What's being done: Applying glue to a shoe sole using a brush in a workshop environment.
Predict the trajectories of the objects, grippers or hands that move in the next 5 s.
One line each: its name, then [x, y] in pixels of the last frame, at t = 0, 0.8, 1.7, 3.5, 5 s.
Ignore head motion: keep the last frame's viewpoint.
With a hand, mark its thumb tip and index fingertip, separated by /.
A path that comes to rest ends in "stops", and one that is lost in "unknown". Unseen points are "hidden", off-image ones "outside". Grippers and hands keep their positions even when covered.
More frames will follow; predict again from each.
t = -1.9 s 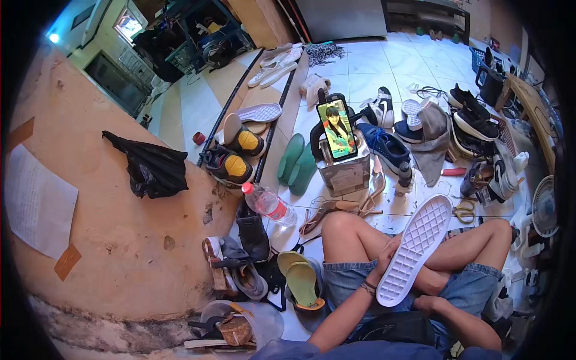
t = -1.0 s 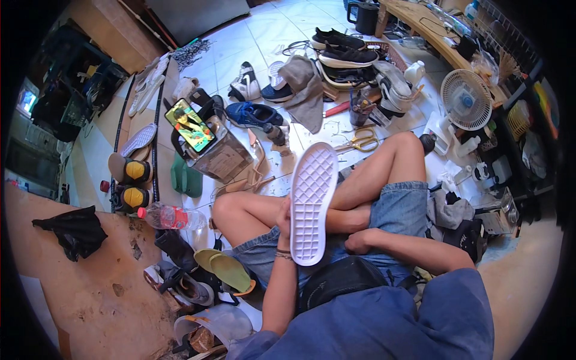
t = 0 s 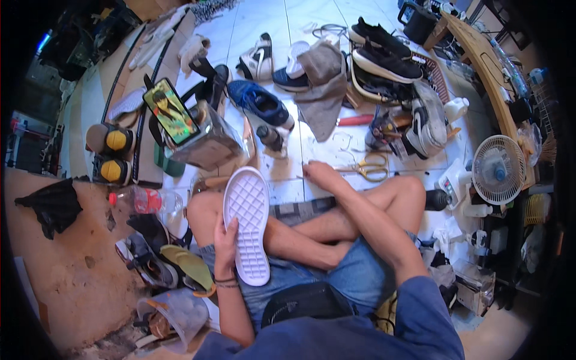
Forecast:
white shoe sole: [248, 225] [305, 179] [324, 140] stops
white shoe sole: [298, 59] [298, 59] [298, 59] [259, 256] [264, 243]
blue-handled brush: hidden hidden [341, 142] [274, 234] [293, 277]
left hand: [234, 219]/[234, 207] [296, 162]/[293, 147] [305, 158]/[312, 150] [229, 276]/[222, 259] [281, 287]/[292, 269]
right hand: [310, 178]/[305, 172] [347, 140]/[347, 128] [336, 143]/[334, 133] [320, 219]/[322, 215] [312, 284]/[307, 263]

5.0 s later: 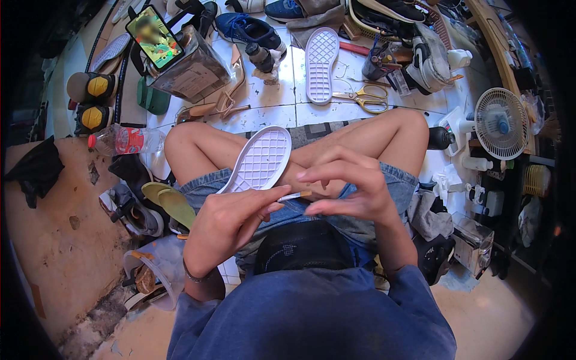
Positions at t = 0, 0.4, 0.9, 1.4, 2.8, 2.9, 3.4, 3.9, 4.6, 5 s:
blue-handled brush: [286, 198] [290, 203] [295, 198] [287, 200] [289, 187] [288, 188] [290, 184] [303, 190] [293, 191] [298, 199]
left hand: [272, 212]/[286, 187] [281, 214]/[290, 193] [283, 209]/[293, 193] [280, 208]/[290, 194] [281, 196]/[285, 184] [282, 196]/[286, 184] [281, 196]/[285, 181] [283, 202]/[290, 191] [281, 201]/[287, 188] [282, 212]/[292, 197]
right hand: [310, 206]/[305, 176] [305, 203]/[308, 193] [317, 194]/[315, 188] [328, 192]/[327, 183] [310, 195]/[313, 189] [310, 196]/[311, 192] [308, 186]/[307, 175] [317, 193]/[315, 186] [313, 195]/[311, 183] [314, 204]/[308, 196]

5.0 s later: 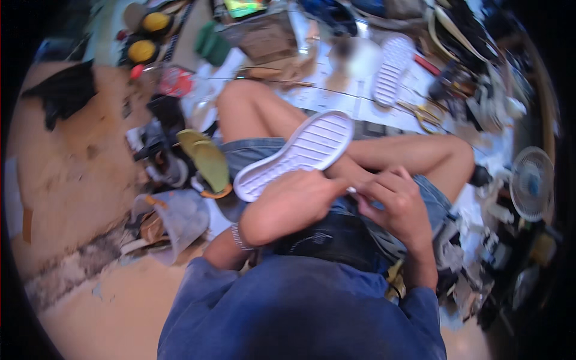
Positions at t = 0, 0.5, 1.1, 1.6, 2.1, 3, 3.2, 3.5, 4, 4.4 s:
blue-handled brush: [350, 190] [347, 194] [391, 152] [452, 113] [442, 111] [393, 113] [394, 123] [390, 129] [380, 150] [392, 136]
small black bottle cap: [341, 31] [341, 31] [341, 31] [341, 31] [341, 31] [341, 31] [341, 31] [341, 31] [341, 31] [335, 44]
left hand: [330, 198]/[343, 187] [334, 202]/[342, 194] [372, 147]/[368, 138] [176, 261]/[219, 256] outside [273, 315]/[296, 302] outside outside [331, 54]/[322, 39] [356, 51]/[346, 46]
right hand: [363, 200]/[362, 190] [374, 198]/[374, 191] [422, 190]/[413, 156] [477, 119]/[459, 124] [462, 115]/[441, 117] [399, 99]/[374, 101] [385, 100]/[364, 103] [377, 105]/[357, 105] [374, 141]/[360, 140] [394, 127]/[372, 130]

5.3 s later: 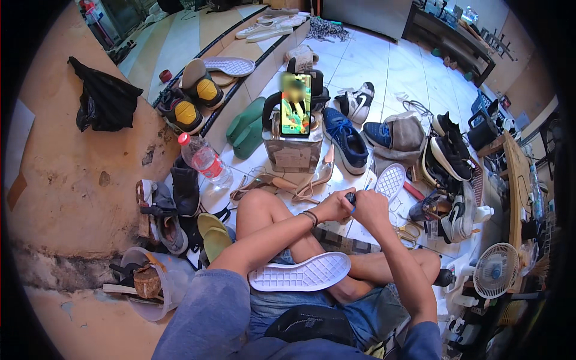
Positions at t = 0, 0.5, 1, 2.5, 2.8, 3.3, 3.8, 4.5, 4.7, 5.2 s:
white shoe sole: [301, 274] [301, 274] [301, 274] [301, 274] [301, 274] [301, 274] [308, 277] [303, 290] [304, 288] [304, 280]
blue-handled brush: [371, 189] [359, 185] hidden [390, 198] [368, 192] [383, 193] [395, 196] [396, 256] [368, 259] [352, 263]
small black bottle cap: [350, 198] [351, 199] hidden [360, 228] stops
left hand: [355, 211]/[354, 200] [355, 214]/[355, 204] [357, 213]/[351, 206] [316, 171]/[295, 176] [304, 155]/[292, 179] [310, 168]/[305, 185] [338, 258]/[345, 253] [294, 240]/[314, 233] [290, 237]/[313, 229] [295, 240]/[314, 228]
right hand: [340, 200]/[359, 202] [341, 203]/[358, 203] [360, 188]/[356, 178] [385, 191]/[386, 198] [358, 188]/[359, 193] [393, 183]/[378, 193] [385, 194]/[385, 193] [383, 250]/[381, 245] [357, 257]/[355, 251] [341, 259]/[341, 258]

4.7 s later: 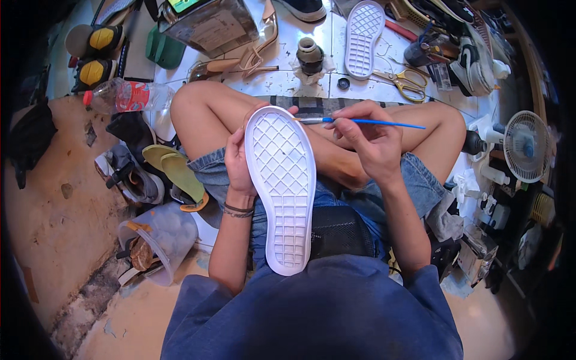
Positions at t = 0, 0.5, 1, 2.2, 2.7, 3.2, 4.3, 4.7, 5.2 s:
white shoe sole: [283, 187] [281, 184] [283, 187] [284, 191] [283, 191] [283, 190] [294, 190] [285, 160] [281, 172]
blue-handled brush: [360, 121] [338, 133] [345, 152] [331, 184] [326, 177] [353, 139] [371, 146] [362, 197] [366, 254]
left hand: [239, 124]/[270, 101] [242, 127]/[272, 100] [256, 129]/[280, 101] [260, 129]/[283, 102] [261, 129]/[281, 100] [260, 130]/[286, 104] [279, 182]/[291, 148] [252, 174]/[273, 115] [249, 172]/[252, 104]
right hand: [340, 122]/[335, 113] [320, 130]/[320, 129] [319, 150]/[322, 144] [311, 185]/[315, 180] [303, 179]/[305, 170] [323, 138]/[327, 133] [356, 135]/[362, 127] [330, 205]/[346, 195] [324, 248]/[349, 235]

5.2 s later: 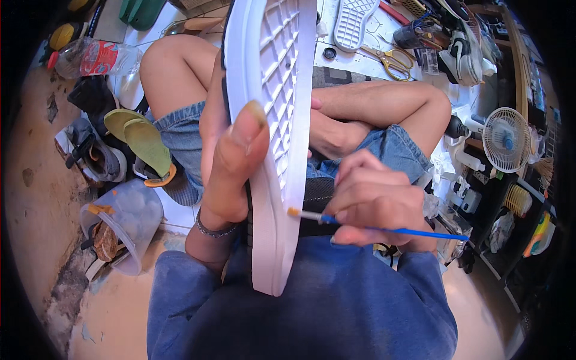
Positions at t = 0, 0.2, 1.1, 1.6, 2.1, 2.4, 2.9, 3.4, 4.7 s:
white shoe sole: [273, 130] [283, 143] [274, 134] [286, 129] [279, 131] [276, 127] [203, 91] [195, 88] [314, 53]
blue-handled brush: [376, 226] [396, 121] [400, 118] [385, 159] [358, 202] [382, 99] [448, 70] outside [435, 100]
left hand: [250, 117]/[245, 49] [246, 100]/[273, 48] [238, 66]/[277, 46] [257, 80]/[275, 41] [246, 87]/[279, 49] [238, 86]/[266, 45] [136, 107]/[204, 64] [187, 119]/[214, 96] [277, 121]/[265, 37]
right hand: [327, 221]/[354, 205] [344, 138]/[370, 134] [326, 127]/[347, 122] [318, 144]/[343, 138] [307, 196]/[327, 188] [330, 101]/[343, 108] [391, 61]/[406, 56] outside [398, 104]/[410, 95]

